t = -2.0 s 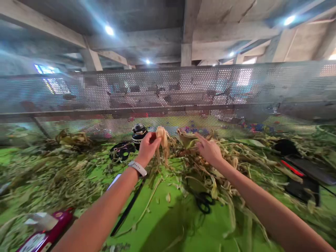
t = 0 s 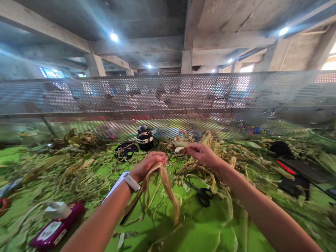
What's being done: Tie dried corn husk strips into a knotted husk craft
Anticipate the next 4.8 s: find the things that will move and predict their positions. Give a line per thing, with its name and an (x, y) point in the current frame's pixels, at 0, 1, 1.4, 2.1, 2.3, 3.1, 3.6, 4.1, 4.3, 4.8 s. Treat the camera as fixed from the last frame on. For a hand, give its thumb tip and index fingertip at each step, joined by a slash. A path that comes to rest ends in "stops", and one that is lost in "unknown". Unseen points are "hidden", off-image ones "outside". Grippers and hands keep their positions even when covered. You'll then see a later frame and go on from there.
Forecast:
wide pale corn husk: (165, 178) (173, 164) (184, 170) (192, 158) (199, 165) (204, 163) (205, 164) (212, 159) (215, 182) (189, 200)
long tan corn husk: hidden hidden (162, 138) (154, 114) (176, 116) (166, 171) (174, 157) (153, 138) (164, 128) hidden
narrow corn husk piece: (180, 149) (174, 176) (183, 174) (204, 169) (205, 173) (215, 175) (214, 175) (222, 174) (231, 195) (200, 213)
left hand: (165, 157)/(163, 164) (165, 149)/(164, 147) (170, 148)/(167, 143) (163, 135)/(163, 131) (167, 136)/(169, 133) (167, 173)/(167, 175) (172, 163)/(171, 163) (158, 147)/(157, 146) (167, 133)/(165, 134) (192, 193)/(188, 200)
right hand: (187, 148)/(187, 153) (173, 179)/(176, 181) (185, 178)/(185, 180) (195, 173)/(200, 178) (197, 174)/(198, 175) (205, 174)/(204, 171) (206, 174)/(203, 172) (208, 169)/(204, 167) (211, 178)/(203, 175) (198, 193)/(187, 189)

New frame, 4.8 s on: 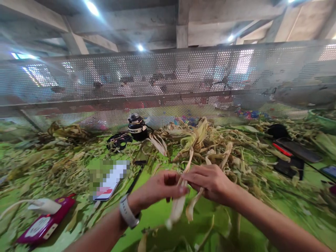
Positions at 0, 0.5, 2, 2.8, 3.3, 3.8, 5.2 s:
wide pale corn husk: (181, 190) (170, 184) (172, 198) (172, 193) (171, 196) (174, 195) (174, 194)
left hand: (185, 184)/(181, 190) (175, 183)/(172, 189) (176, 185)/(170, 173) (166, 177)/(162, 170) (173, 182)/(171, 173) (174, 184)/(173, 172) (168, 181)/(171, 175)
right hand: (191, 183)/(179, 180) (177, 186)/(174, 180) (174, 191)/(178, 194) (173, 190)/(180, 193) (173, 193)/(178, 197) (169, 198)/(173, 194) (174, 194)/(180, 199)

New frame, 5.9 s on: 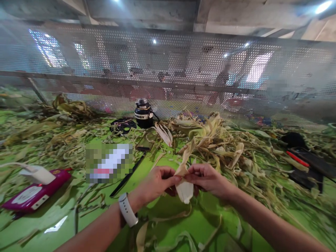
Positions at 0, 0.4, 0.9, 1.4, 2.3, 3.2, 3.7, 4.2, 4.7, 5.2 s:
wide pale corn husk: (184, 181) (183, 184) (183, 184) (182, 180) (180, 181) (184, 181) (187, 181) (187, 193) stops
left hand: (185, 178)/(180, 183) (185, 181)/(179, 187) (185, 183)/(181, 189) (179, 185)/(176, 193) (177, 182)/(178, 186) (159, 161)/(153, 167) (191, 191)/(185, 192) (191, 196)/(184, 204) (194, 200)/(192, 206) (193, 198)/(192, 208)
right hand: (184, 177)/(186, 181) (182, 182)/(185, 186) (182, 184)/(183, 190) (187, 186)/(188, 193) (185, 185)/(181, 184) unknown

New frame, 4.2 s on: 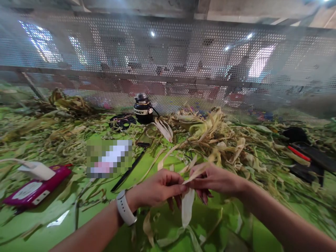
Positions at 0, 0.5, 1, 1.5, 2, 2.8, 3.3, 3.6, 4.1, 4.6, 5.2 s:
wide pale corn husk: (188, 188) (190, 188) (190, 189) (191, 190) (189, 198) (125, 130) (187, 185) (197, 184) (168, 152) (186, 175) (185, 177)
left hand: (193, 190)/(186, 198) (195, 195)/(194, 200) (195, 193)/(194, 203) (192, 193)/(189, 200) (183, 198)/(182, 203) (134, 134)/(135, 138) (191, 184)/(187, 192) (175, 168)/(172, 169) (169, 153)/(167, 156) (186, 177)/(182, 183) (187, 181)/(185, 190)
right hand: (188, 185)/(191, 192) (189, 190)/(190, 196) (191, 191)/(189, 196) (191, 193)/(187, 197) (189, 198)/(195, 200) (223, 140)/(228, 147) (187, 182)/(188, 177) (195, 184)/(197, 181) (203, 155)/(207, 161) (187, 177)/(193, 183) (187, 179)/(191, 186)

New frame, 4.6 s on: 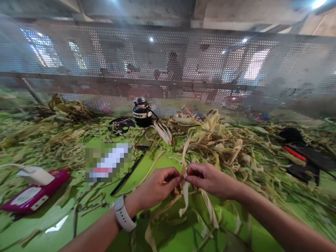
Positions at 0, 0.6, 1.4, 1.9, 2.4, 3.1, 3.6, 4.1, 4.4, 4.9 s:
wide pale corn husk: (185, 176) (184, 179) (185, 177) (184, 174) (174, 169) (182, 176) (186, 169) (177, 152) (175, 150) (164, 138)
thin corn husk strip: (209, 206) (209, 206) (209, 206) (209, 206) (209, 206) (209, 206) (209, 206) (209, 206) (210, 198) (210, 190)
left hand: (184, 179)/(181, 185) (185, 183)/(184, 191) (184, 187)/(184, 194) (174, 183)/(176, 186) (174, 170)/(172, 178) (182, 183)/(184, 188) (188, 180)/(194, 183) (177, 168)/(179, 170) (175, 167)/(178, 167) (166, 157)/(168, 154)
right hand: (186, 179)/(192, 184) (186, 181)/(190, 188) (189, 186)/(198, 193) (188, 187)/(188, 194) (224, 165)/(218, 166) (180, 177)/(183, 174) (189, 164)/(191, 163) (201, 184)/(212, 187) (207, 189)/(211, 196) (206, 168)/(207, 171)

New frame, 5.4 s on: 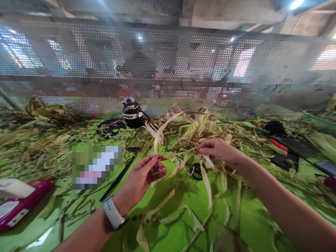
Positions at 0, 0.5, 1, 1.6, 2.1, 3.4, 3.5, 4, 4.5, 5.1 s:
wide pale corn husk: (157, 139) (172, 152) (176, 160) (176, 158) (174, 158) (178, 165) (176, 163) (176, 165) (177, 164) (184, 167)
thin corn husk strip: (205, 172) (204, 139) (204, 138) (200, 138) (193, 148) (182, 193) (186, 197) (165, 200) (171, 204) (192, 201)
left hand: (161, 160)/(163, 159) (174, 172)/(174, 173) (176, 176)/(180, 178) (175, 174)/(180, 177) (176, 175)/(177, 174) (180, 176)/(182, 177) (181, 176)/(181, 178) (175, 170)/(172, 170) (178, 177)/(177, 176) (180, 182)/(167, 178)
right hand: (197, 152)/(197, 154) (203, 138)/(202, 139) (204, 139)/(204, 140) (202, 140)/(202, 141) (194, 147)/(193, 146) (179, 162)/(180, 163) (177, 165)/(180, 164) (177, 166)/(182, 168) (176, 168)/(182, 169) (174, 174)/(175, 177)

